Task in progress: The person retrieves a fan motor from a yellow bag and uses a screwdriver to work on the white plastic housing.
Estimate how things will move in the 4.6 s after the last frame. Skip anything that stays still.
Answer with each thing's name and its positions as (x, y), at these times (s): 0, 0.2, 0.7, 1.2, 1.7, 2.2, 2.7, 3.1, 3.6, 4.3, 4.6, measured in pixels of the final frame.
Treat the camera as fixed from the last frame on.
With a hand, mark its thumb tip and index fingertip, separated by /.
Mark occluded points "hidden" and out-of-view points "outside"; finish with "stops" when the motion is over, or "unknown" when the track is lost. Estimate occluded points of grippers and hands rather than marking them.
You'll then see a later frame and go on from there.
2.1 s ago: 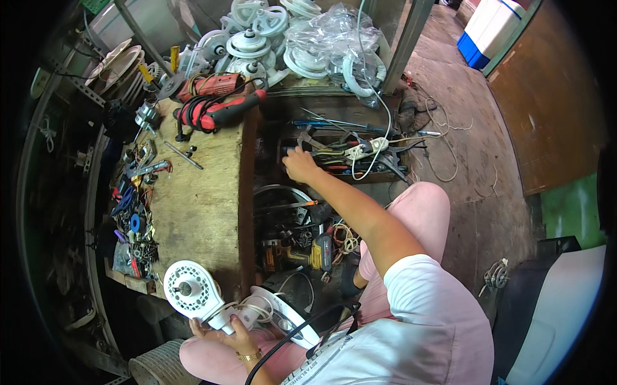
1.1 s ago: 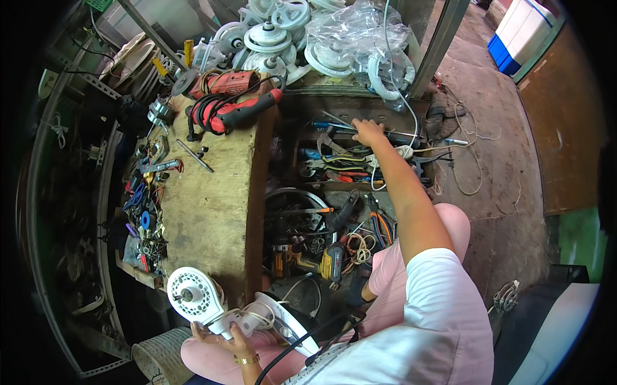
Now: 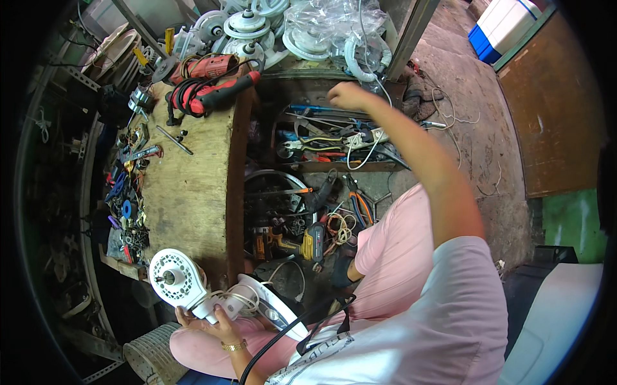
long black and teal screwdriver: hidden hidden hidden hidden hidden hidden hidden hidden (401, 169) (344, 202) (349, 215)
blue-handled screwdriver: (297, 138) (297, 138) (292, 139) (298, 99) (322, 72) (325, 102) stops
left hand: (215, 307)/(177, 307) (213, 309)/(180, 307) (219, 307)/(188, 304) (216, 305)/(179, 305) (215, 300)/(178, 299) (213, 304)/(177, 303) (216, 302)/(179, 301) (219, 299)/(180, 299) (216, 299)/(176, 299) (210, 302)/(171, 296) (211, 300)/(170, 295)
right hand: (331, 105)/(326, 102) (293, 137)/(292, 130) (292, 152)/(292, 134) (280, 78)/(285, 80) (298, 61)/(299, 46) (338, 92)/(335, 83) (349, 208)/(348, 204) (361, 203)/(362, 201) (405, 175)/(396, 176) (350, 204)/(344, 200) (359, 220)/(359, 218)

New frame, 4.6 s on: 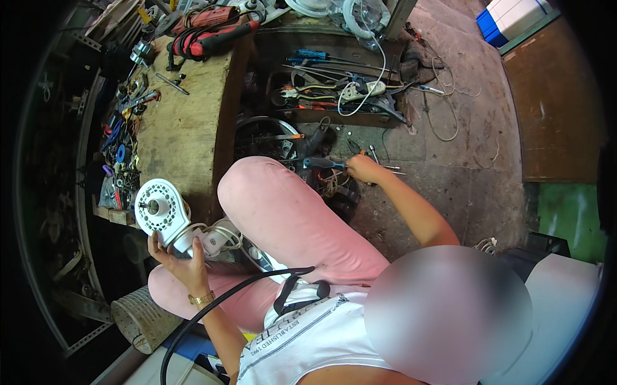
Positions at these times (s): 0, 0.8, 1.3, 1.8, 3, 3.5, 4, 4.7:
white plastic fan body with motor housing: (193, 236) (196, 246) (185, 243) (181, 254) (182, 241) (171, 257) (178, 257) (177, 256)
long black and teal screwdriver: (341, 167) (395, 66) (371, 99) (346, 133) (152, 16) (66, 130) (74, 208) (69, 259)
bright blue-handled screwdriver: hidden (314, 68) (290, 95) stops
left hand: (193, 237)/(153, 231) (195, 233)/(156, 227) (201, 237)/(161, 231) (203, 233)/(164, 228) (211, 231)/(174, 225) (171, 213)/(153, 215) (172, 210)/(152, 196) (170, 210)/(151, 197)
right hand: (350, 171)/(351, 171) (391, 74)/(394, 76) (348, 167)/(353, 167) (349, 151)/(350, 150) (140, 28)/(146, 32) unknown

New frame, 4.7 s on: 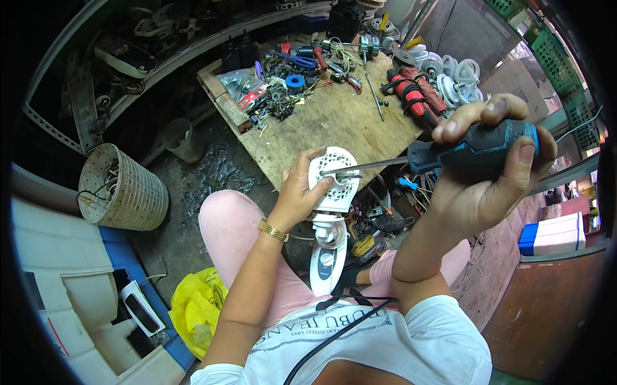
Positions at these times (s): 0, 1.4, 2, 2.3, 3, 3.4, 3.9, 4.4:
white plastic fan body with motor housing: (330, 221) (335, 225) (335, 226) (334, 226) (345, 232) stops
long black and teal screwdriver: (424, 156) (423, 146) (428, 158) (423, 143) (435, 136) (429, 141) (426, 140) (449, 179)
left hand: (330, 179)/(323, 151) (329, 178)/(321, 158) (328, 178)/(321, 164) (315, 181)/(309, 162) (244, 358)/(242, 357) unknown
right hand: (540, 159)/(546, 114) (547, 144)/(514, 80) (542, 142)/(504, 84) (540, 135)/(492, 56) (540, 137)/(500, 59) (537, 152)/(505, 72) (535, 141)/(493, 61) (543, 215)/(540, 135)

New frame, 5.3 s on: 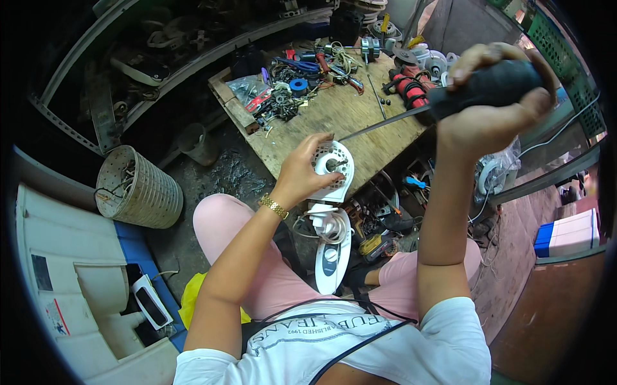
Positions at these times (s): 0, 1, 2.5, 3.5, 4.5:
long black and teal screwdriver: (442, 103) (399, 115) (342, 66) (409, 104) (377, 97)
left hand: (338, 174)/(330, 139) (335, 176)/(326, 140) (325, 172)/(314, 142) (323, 172)/(316, 146) (322, 174)/(321, 151)
right hand: (552, 108)/(504, 49) (503, 110)/(484, 50) (412, 0)/outside (509, 79)/(487, 34) (470, 33)/outside

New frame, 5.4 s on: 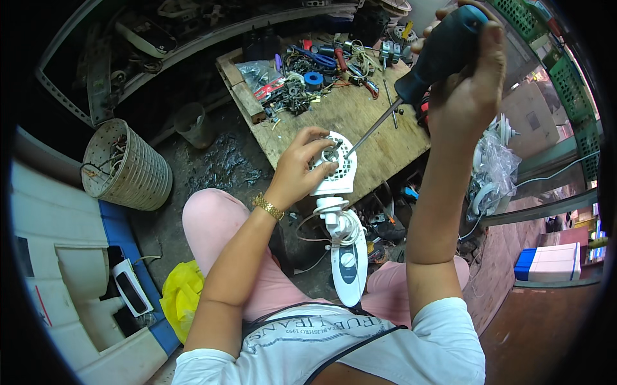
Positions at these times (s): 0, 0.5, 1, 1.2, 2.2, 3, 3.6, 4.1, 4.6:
long black and teal screwdriver: (411, 88) (424, 100) (445, 133) (445, 135) (421, 150) (425, 142) (412, 114) stops
left hand: (334, 168)/(331, 146) (337, 178)/(343, 157) (336, 173)/(337, 151) (335, 171)/(337, 150) (335, 172)/(337, 152) (336, 173)/(337, 151) (334, 164)/(333, 141) (336, 163)/(333, 141) (338, 170)/(335, 148)
right hand: (508, 38)/(463, 5) (517, 63)/(474, 24) (547, 120)/(504, 58) (546, 157)/(527, 81) (545, 135)/(529, 75) (543, 127)/(500, 50) (399, 139)/(374, 136) (407, 133)/(375, 130) (418, 134)/(385, 123)

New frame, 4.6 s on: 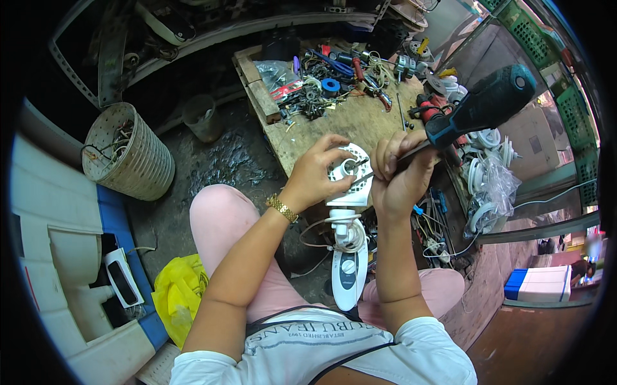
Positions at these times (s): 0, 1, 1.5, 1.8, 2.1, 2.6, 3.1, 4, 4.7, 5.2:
long black and teal screwdriver: (440, 133) (412, 110) (455, 108) (474, 116) (453, 120) (452, 122) (443, 109) (459, 119) (441, 130) (439, 131)
left hand: (351, 179)/(350, 158) (342, 189)/(343, 166) (346, 189)/(347, 165) (350, 187)/(342, 153) (350, 187)/(338, 151) (351, 187)/(338, 154) (349, 188)/(338, 153) (349, 188)/(338, 151) (350, 189)/(339, 154) (349, 189)/(340, 159)
right hand: (441, 154)/(410, 140) (409, 110)/(410, 108) (451, 105)/(451, 100) (464, 127)/(461, 110) (438, 131)/(435, 114) (427, 131)/(427, 116) (434, 129)/(413, 116) (462, 123)/(432, 118) (442, 139)/(409, 143) (431, 144)/(405, 135)

